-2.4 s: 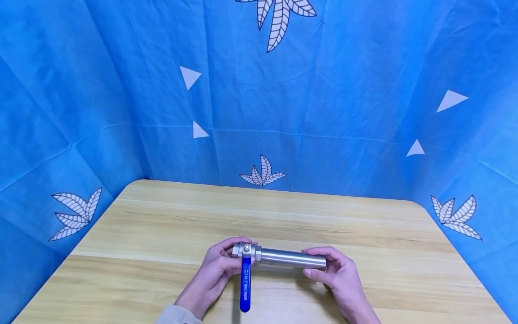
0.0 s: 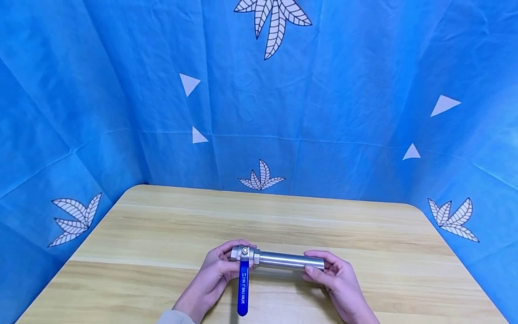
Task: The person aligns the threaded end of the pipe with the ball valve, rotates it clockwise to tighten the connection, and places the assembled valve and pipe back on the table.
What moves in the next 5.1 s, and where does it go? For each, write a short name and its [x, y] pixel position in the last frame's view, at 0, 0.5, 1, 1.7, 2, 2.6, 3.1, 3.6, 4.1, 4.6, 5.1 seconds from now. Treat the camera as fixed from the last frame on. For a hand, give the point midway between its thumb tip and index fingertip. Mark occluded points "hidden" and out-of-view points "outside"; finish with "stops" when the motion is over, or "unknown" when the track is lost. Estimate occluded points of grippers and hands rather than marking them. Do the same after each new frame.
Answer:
left hand: [247, 253] [247, 254] [246, 254] [246, 254] [247, 256] [252, 254] [252, 259] [250, 260] [251, 258] [250, 259] [249, 265]

